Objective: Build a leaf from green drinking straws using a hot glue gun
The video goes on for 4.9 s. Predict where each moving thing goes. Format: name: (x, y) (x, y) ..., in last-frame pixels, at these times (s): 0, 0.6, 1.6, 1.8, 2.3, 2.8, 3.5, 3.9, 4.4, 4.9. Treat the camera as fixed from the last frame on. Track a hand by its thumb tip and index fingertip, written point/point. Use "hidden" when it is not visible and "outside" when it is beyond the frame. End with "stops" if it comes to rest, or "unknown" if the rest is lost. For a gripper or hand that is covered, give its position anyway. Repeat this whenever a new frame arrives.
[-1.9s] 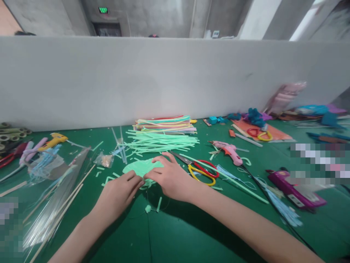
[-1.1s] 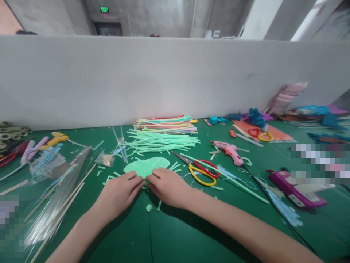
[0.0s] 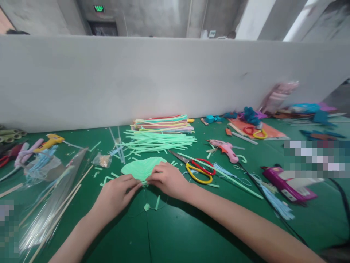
long green fuzzy straw: hidden hidden hidden hidden hidden hidden hidden (159, 149) (165, 109) (166, 188)
left hand: (140, 185)/(140, 189) (141, 184)/(141, 187) (138, 190)/(139, 189) (139, 186)/(139, 187) (138, 185)/(137, 188) (136, 185)/(136, 189) (136, 185)/(137, 184) (133, 182)/(137, 175) (126, 177)/(128, 173) (134, 196)/(133, 194)
right hand: (148, 182)/(148, 182) (147, 186)/(144, 182) (143, 194)/(146, 186) (143, 187)/(146, 184) (143, 184)/(146, 185) (146, 184)/(147, 184) (160, 151)/(160, 152) (156, 150)/(156, 151) (165, 113)/(163, 112) (167, 188)/(171, 194)

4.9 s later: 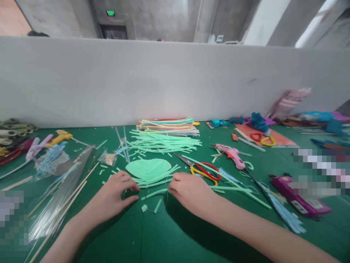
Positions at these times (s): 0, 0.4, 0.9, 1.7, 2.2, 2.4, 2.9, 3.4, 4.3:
long green fuzzy straw: (171, 190) (167, 193) (159, 193) (147, 184) (143, 189) (142, 189) (140, 191) (133, 198) (135, 202)
left hand: (138, 195)/(138, 194) (139, 199)/(138, 199) (130, 187)/(130, 195) (122, 170)/(121, 169) (134, 171)/(133, 171) (136, 173)/(134, 173) (141, 180)/(139, 176) (127, 188)/(125, 189) (112, 223)/(123, 209)
right hand: (171, 189)/(175, 196) (168, 193)/(172, 198) (169, 193)/(163, 189) (170, 175)/(168, 176) (137, 181)/(136, 175) (135, 186)/(134, 176) (142, 174)/(140, 176) (154, 183)/(160, 188) (157, 179)/(158, 182)

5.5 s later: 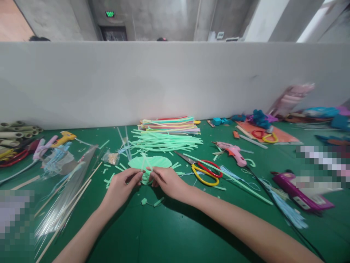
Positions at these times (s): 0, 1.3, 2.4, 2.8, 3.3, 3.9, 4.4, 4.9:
left hand: (143, 173)/(144, 175) (145, 174)/(143, 175) (143, 171)/(140, 170) (148, 177)/(145, 174) (147, 178)/(146, 172) (148, 177)/(146, 172) (144, 179)/(142, 170) (144, 182)/(141, 174)
right hand: (151, 174)/(150, 182) (155, 187)/(153, 184) (151, 180)/(152, 183) (155, 178)/(152, 185) (150, 179)/(146, 181) (148, 179)/(146, 183) (152, 174)/(152, 179) (154, 172)/(155, 176)

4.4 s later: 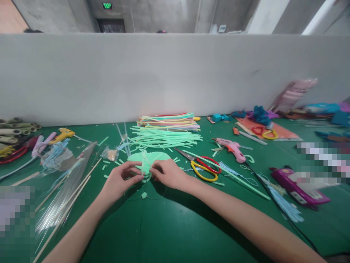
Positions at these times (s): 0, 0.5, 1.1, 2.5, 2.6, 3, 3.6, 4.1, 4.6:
left hand: (143, 175)/(141, 166) (143, 177)/(140, 170) (142, 178)/(139, 173) (138, 163)/(143, 170) (138, 163)/(143, 166) (148, 172)/(147, 173) (143, 168)/(142, 166) (127, 171)/(140, 164) (147, 175)/(148, 170)
right hand: (151, 170)/(151, 175) (153, 167)/(154, 172) (157, 167)/(155, 170) (153, 159)/(152, 160) (153, 158)/(152, 158) (151, 162)/(146, 165) (147, 165)/(148, 168) (152, 166)/(155, 166) (154, 167)/(152, 169)

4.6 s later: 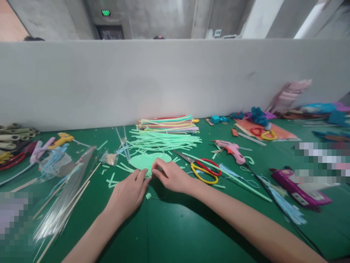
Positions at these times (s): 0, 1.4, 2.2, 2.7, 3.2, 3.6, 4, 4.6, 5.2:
green straw leaf on wire frame: (149, 161) (151, 163) (151, 162) (151, 162) (151, 163) (150, 160) (149, 158) (145, 161) (169, 151)
long green fuzzy straw: (148, 176) (150, 188) (147, 180) (148, 179) (150, 180) (150, 178) (145, 172) (139, 176) (167, 169)
left hand: (147, 180)/(148, 175) (146, 186)/(148, 182) (143, 182)/(142, 185) (141, 181)/(137, 188) (146, 178)/(144, 182) (146, 179)/(148, 174) (138, 170)/(139, 171) (137, 183)/(135, 193) (145, 181)/(144, 186)
right hand: (154, 172)/(152, 173) (150, 183)/(152, 181) (152, 180)/(153, 180) (154, 177)/(155, 177) (154, 177)/(156, 178) (153, 179)/(151, 171) (152, 171)/(150, 171) (162, 170)/(161, 172) (171, 167)/(161, 174)

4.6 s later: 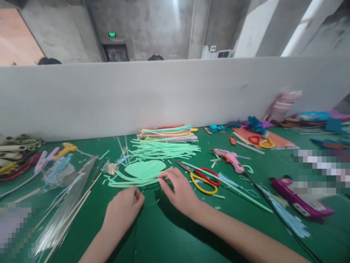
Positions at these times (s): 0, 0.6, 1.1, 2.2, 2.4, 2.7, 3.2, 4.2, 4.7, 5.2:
green straw leaf on wire frame: (145, 171) (168, 160) (164, 164) (167, 175) (168, 176) (170, 177) (172, 194) (178, 207) (173, 194) (171, 188)
long green fuzzy straw: (139, 186) (166, 178) (157, 185) hidden hidden hidden hidden hidden hidden hidden
left hand: (137, 193)/(135, 203) (145, 191)/(144, 195) (141, 179)/(140, 173) (138, 201)/(141, 187) (138, 200)/(142, 181) (140, 201)/(142, 175) (138, 190)/(140, 168) (139, 202)/(142, 183) (142, 191)/(140, 178) (138, 184)/(134, 174)
right hand: (161, 179)/(160, 182) (169, 176)/(160, 183) (167, 181)/(158, 190) (148, 187)/(142, 185) (142, 186)/(137, 177) (140, 176)/(131, 165) (144, 178)/(134, 176) (150, 192)/(146, 198) (145, 184)/(144, 189) (127, 224)/(133, 184)

